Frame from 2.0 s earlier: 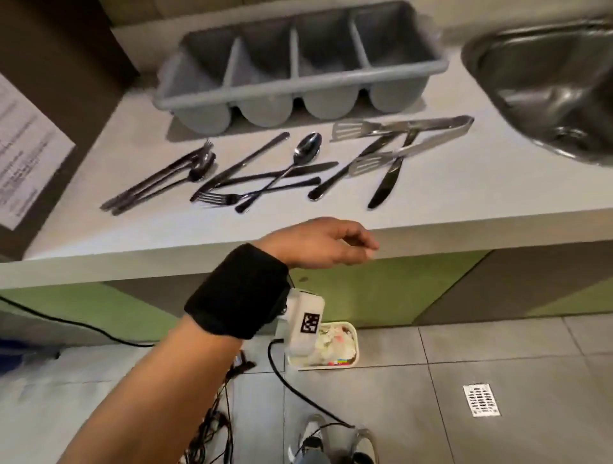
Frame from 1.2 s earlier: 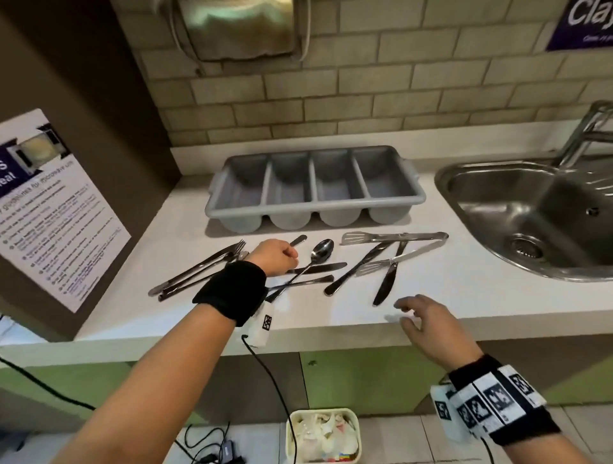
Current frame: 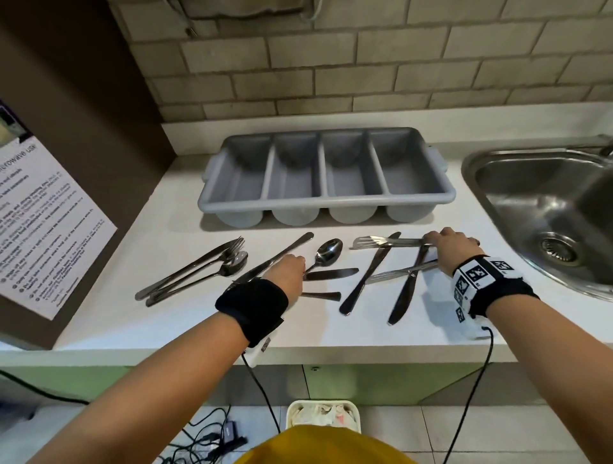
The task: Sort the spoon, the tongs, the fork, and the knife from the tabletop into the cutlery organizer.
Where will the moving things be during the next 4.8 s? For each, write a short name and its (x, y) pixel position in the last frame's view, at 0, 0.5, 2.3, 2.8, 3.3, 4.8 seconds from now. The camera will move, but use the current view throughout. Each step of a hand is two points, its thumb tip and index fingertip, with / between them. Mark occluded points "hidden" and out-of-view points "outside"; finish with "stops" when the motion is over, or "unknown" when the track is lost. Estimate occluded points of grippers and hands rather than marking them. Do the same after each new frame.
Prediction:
metal spoon: (316, 263) (312, 256) (251, 186) stops
metal tongs: (407, 255) (417, 248) hidden hidden (299, 176) (299, 176)
metal fork: (311, 295) (311, 295) (311, 295) (311, 295) (311, 295) (304, 260)
metal table knife: (410, 284) (410, 284) (410, 284) (410, 284) (410, 284) (423, 258)
right hand: (450, 252)/(429, 239) (453, 264)/(447, 235) unknown

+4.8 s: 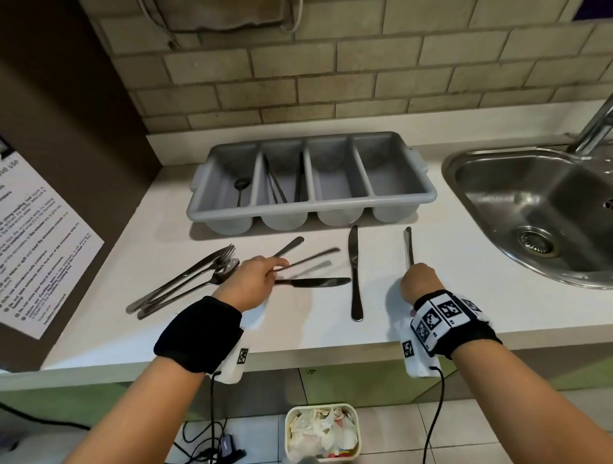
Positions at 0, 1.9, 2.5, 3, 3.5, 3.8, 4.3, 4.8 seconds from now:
metal fork: (295, 264) (330, 186) stops
metal table knife: (410, 256) hidden (376, 181) stops
metal table knife: (355, 274) (355, 274) (355, 274) (355, 274) (351, 266) (349, 265) (353, 262) (354, 222)
metal table knife: (299, 282) (299, 282) (299, 282) (299, 282) (306, 283) (303, 283) (308, 280) (309, 245)

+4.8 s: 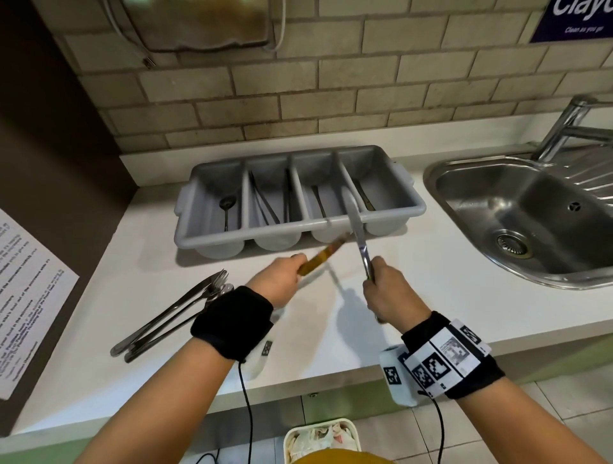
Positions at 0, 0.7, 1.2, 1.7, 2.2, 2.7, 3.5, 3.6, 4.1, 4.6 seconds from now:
metal table knife: (363, 249) (339, 206) (368, 187) (367, 192) (367, 196) hidden hidden hidden hidden hidden
metal table knife: (308, 267) (338, 209) (367, 182) (365, 191) (364, 198) hidden hidden hidden hidden hidden
metal table knife: (271, 276) (271, 276) (271, 276) (271, 276) (271, 276) (271, 276) (256, 290) (261, 298) (271, 296) (269, 238)
metal spoon: (184, 323) (184, 323) (184, 323) (184, 323) (184, 323) (184, 323) (206, 311) (207, 308) (211, 295) (216, 198)
left hand: (297, 270)/(306, 269) (339, 209)/(341, 207) (333, 187)/(337, 188) unknown
right hand: (370, 274)/(371, 278) (343, 232)/(337, 235) (376, 203)/(371, 197) unknown

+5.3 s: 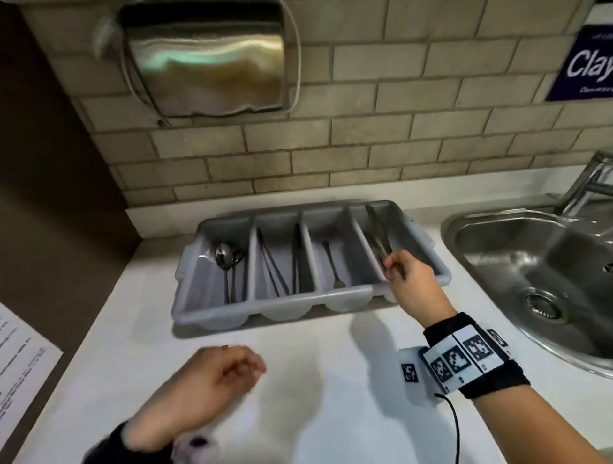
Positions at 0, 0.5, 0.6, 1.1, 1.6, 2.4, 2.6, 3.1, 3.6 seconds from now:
metal fork: (187, 390) (187, 390) (187, 390) (187, 390) (187, 390) (177, 402) (197, 399) (231, 386) (284, 282)
metal table knife: (177, 395) (177, 395) (177, 395) (177, 395) (177, 395) (139, 406) (141, 405) (143, 400) (176, 351)

